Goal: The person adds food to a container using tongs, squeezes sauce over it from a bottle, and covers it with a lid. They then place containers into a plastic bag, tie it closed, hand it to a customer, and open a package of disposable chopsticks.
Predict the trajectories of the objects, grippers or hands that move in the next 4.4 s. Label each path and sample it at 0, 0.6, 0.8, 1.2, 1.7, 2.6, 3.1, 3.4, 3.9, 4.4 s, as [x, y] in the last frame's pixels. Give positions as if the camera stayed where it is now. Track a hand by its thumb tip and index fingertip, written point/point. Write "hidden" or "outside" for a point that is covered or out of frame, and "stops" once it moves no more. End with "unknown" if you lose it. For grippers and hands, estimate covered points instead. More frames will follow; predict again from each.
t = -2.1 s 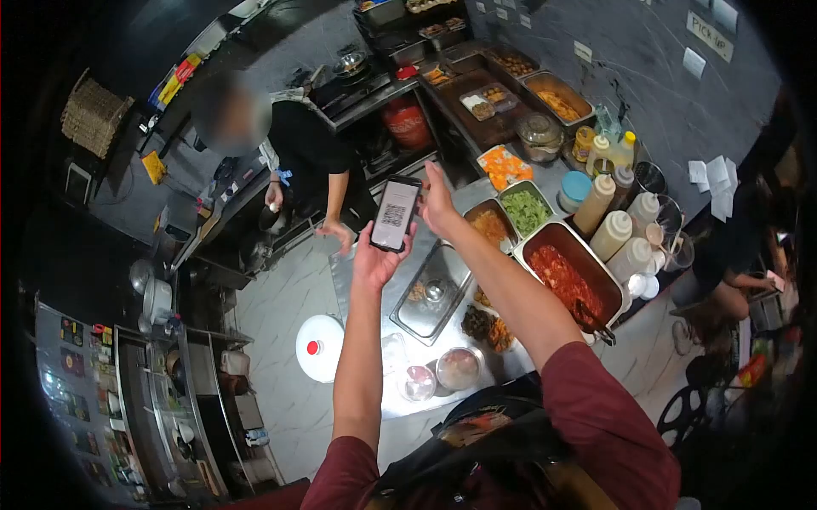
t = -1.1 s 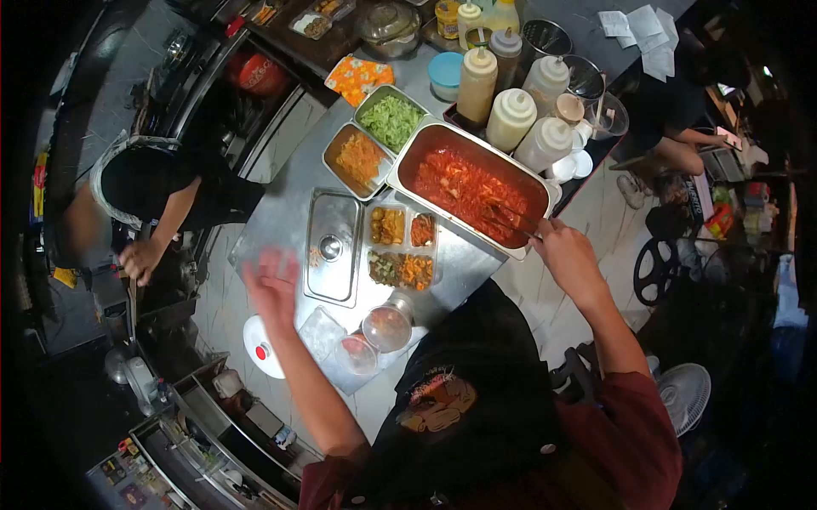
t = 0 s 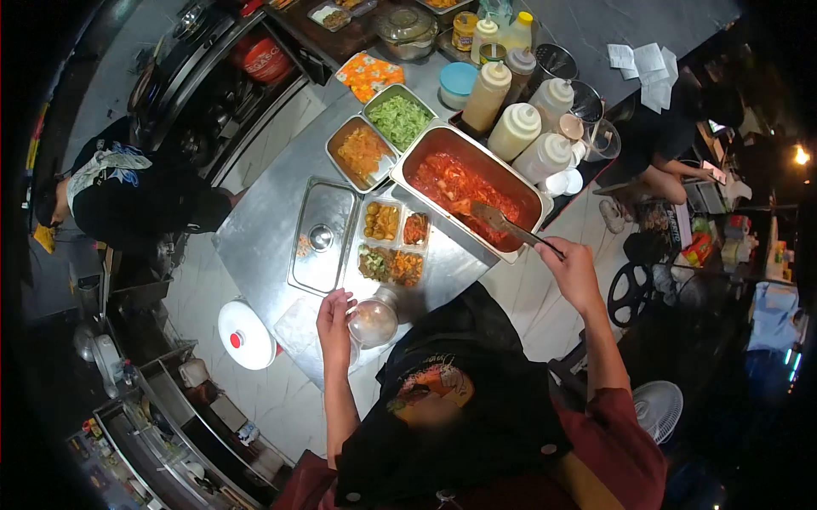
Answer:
metal tongs: [513, 229] [501, 220] [498, 199] [501, 198] [505, 209] [408, 264] [407, 251] [409, 239] [410, 236] [409, 254]
left hand: [341, 298]/[345, 291] [330, 304]/[336, 298] [329, 305]/[337, 299] [321, 311]/[330, 306] [326, 305]/[335, 300] [283, 282]/[289, 277] [299, 255]/[300, 251] [298, 271]/[284, 264] [303, 276]/[286, 269] [305, 279]/[288, 275]
right hand: [542, 246]/[543, 247] [521, 236]/[529, 234] [504, 210]/[512, 211] [520, 213]/[525, 218] [537, 234]/[542, 236] [433, 276]/[446, 275] [428, 261]/[438, 260] [431, 250]/[440, 250] [428, 249]/[438, 251] [436, 269]/[447, 272]

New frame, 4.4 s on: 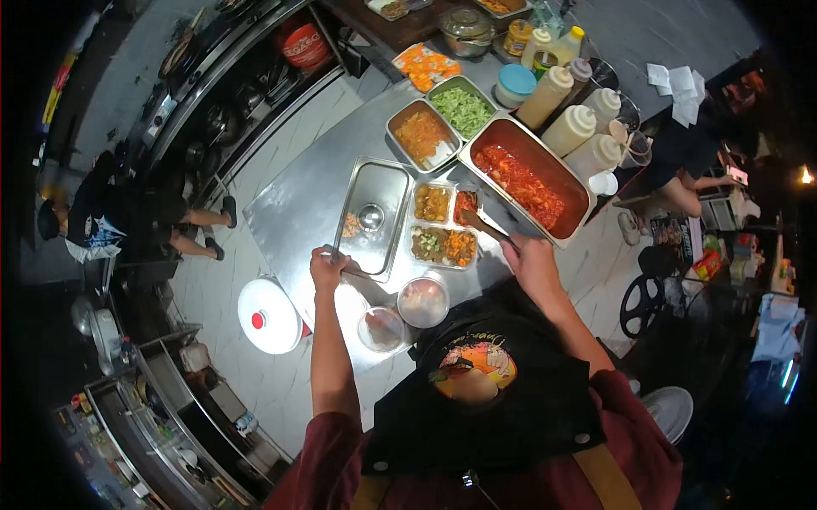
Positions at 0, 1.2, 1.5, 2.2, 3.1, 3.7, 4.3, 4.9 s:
metal tongs: [485, 227] [596, 202] [628, 195] hidden hidden hidden hidden hidden
rectangular steel pan lid: [371, 218] [355, 206] [561, 228] [546, 188] [527, 178] [534, 186] stops
clear compartment food tray: [446, 226] [446, 226] [446, 226] [446, 226] [446, 226] [446, 226] [438, 226] [374, 236]
left hand: [349, 257]/[330, 252] [226, 228]/[240, 220] [535, 120]/[484, 136] [402, 167]/[389, 142] [408, 303]/[387, 288] [415, 285]/[395, 267] [404, 227]/[402, 230] [346, 251]/[352, 263]
right hand: [506, 245]/[514, 249] [583, 196]/[584, 160] [588, 216]/[562, 200] [566, 191]/[556, 163] [541, 187]/[522, 162] [593, 199]/[605, 180] [552, 119]/[577, 98] [551, 109]/[591, 94]

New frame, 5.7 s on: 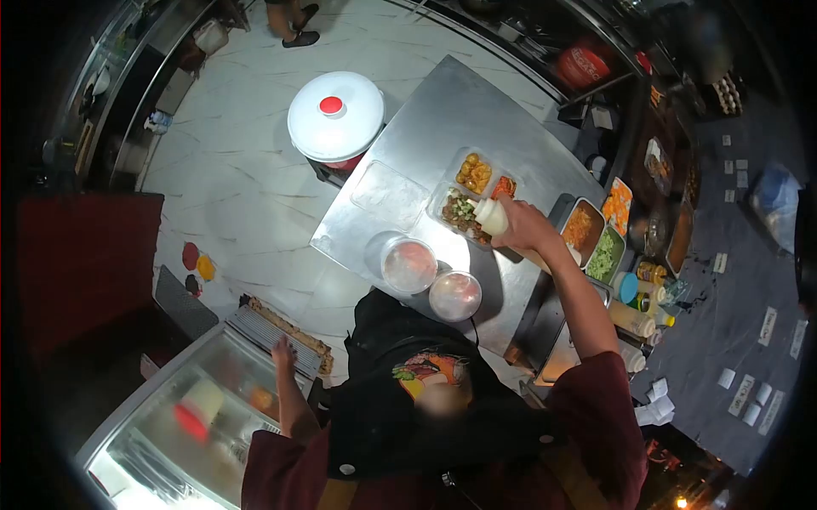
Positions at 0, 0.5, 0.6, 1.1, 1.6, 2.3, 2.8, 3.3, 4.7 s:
squeeze bottle of creamy white sauce: [517, 232] [513, 236] [516, 233] [527, 244] [537, 259] [548, 261] [528, 248] [518, 231] [636, 358]
left hand: [282, 333]/[288, 336] [290, 330]/[297, 336] [280, 313]/[287, 319] [297, 331]/[303, 333] [292, 321]/[297, 323] [304, 320]/[307, 325] [308, 318]/[311, 319] [299, 295]/[302, 293] [341, 238]/[327, 225]
right hand: [496, 245]/[501, 201] [479, 247]/[481, 206] [482, 243]/[485, 204] [493, 246]/[500, 212] [507, 258]/[513, 229] [519, 253]/[529, 229] [499, 247]/[508, 217] [487, 232]/[491, 204] [648, 352]/[656, 371]

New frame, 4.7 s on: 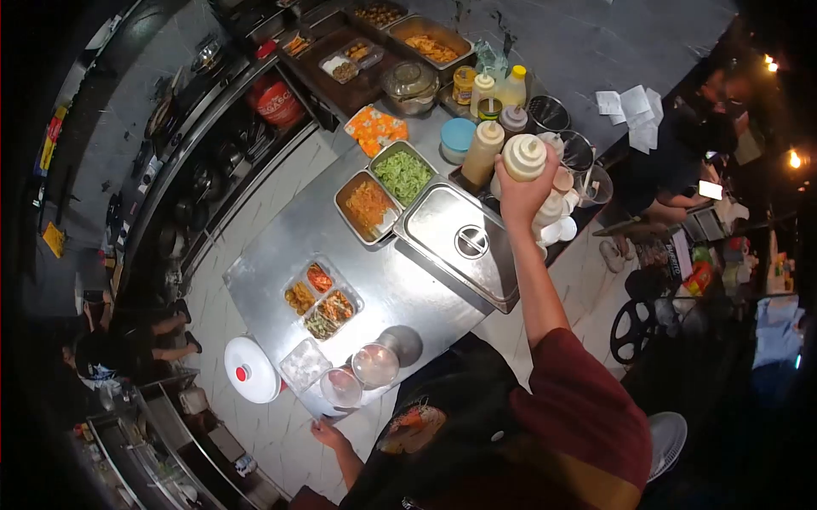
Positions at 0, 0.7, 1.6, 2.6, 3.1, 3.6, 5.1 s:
squeeze bottle of creamy white sauce: [520, 166] [503, 175] stops
clear plastic tray lid: hidden hidden hidden [779, 281] [782, 263] [760, 247] [309, 363]
clear rectangular plastic container: hidden hidden hidden [780, 249] [782, 245] [739, 246] [316, 400]
left hand: [316, 414]/[310, 415] [417, 327]/[418, 328] [613, 295]/[607, 301] [774, 273]/[774, 264] [781, 244]/[781, 241] [745, 233]/[743, 223] [296, 391]/[290, 378]
right hand: [499, 158]/[539, 142] [507, 321]/[534, 289] [695, 324]/[701, 319] [751, 301]/[752, 299] [750, 285]/[752, 279] [754, 283]/[754, 279] [312, 323]/[312, 310]

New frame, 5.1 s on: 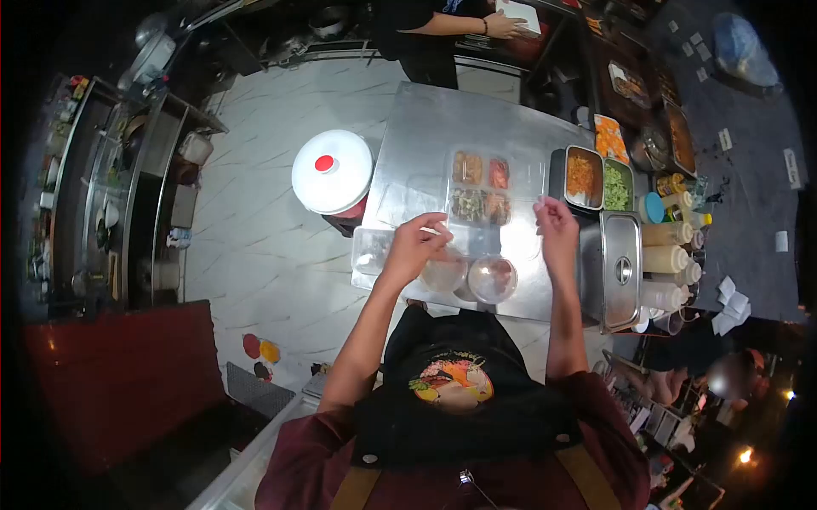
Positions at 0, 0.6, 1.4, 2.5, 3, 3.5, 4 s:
clear plastic tray lid: [492, 227] [478, 170] [473, 199] [476, 195] [478, 195] [485, 185] [488, 180]
left hand: [449, 236]/[447, 219] [450, 172]/[451, 166] [449, 194]/[446, 188] [481, 169]/[474, 147] [485, 193]/[481, 168] [508, 209]/[505, 171] [516, 210]/[513, 159]
right hand: [539, 206]/[539, 197] [468, 124]/[461, 100] [503, 155]/[514, 146] [494, 158]/[496, 141] [492, 184]/[498, 163] [495, 197]/[507, 173] [505, 185]/[530, 161]

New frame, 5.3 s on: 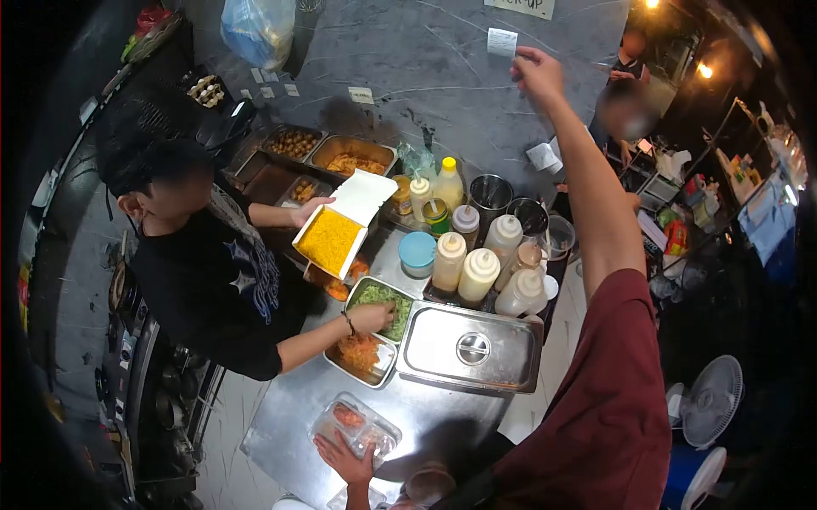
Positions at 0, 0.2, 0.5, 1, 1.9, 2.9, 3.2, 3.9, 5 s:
white paper order slip: [502, 42] [502, 42] [501, 41] [502, 42] [432, 429] [599, 395] [618, 328] [642, 264] [722, 193]
left hand: [373, 446]/[334, 432] [374, 446]/[334, 432] [371, 445]/[333, 432] [370, 444]/[333, 430] [392, 476]/[400, 457] [596, 387]/[591, 383] [612, 320]/[607, 320] [640, 248]/[635, 248] [721, 189]/[721, 188]
right hand: [512, 60]/[513, 51] [509, 57]/[510, 51] [508, 53]/[512, 50] [506, 54]/[510, 52] [452, 432]/[450, 429] [608, 403]/[597, 408] [621, 375]/[617, 381] [627, 339]/[624, 333] [757, 216]/[757, 224]

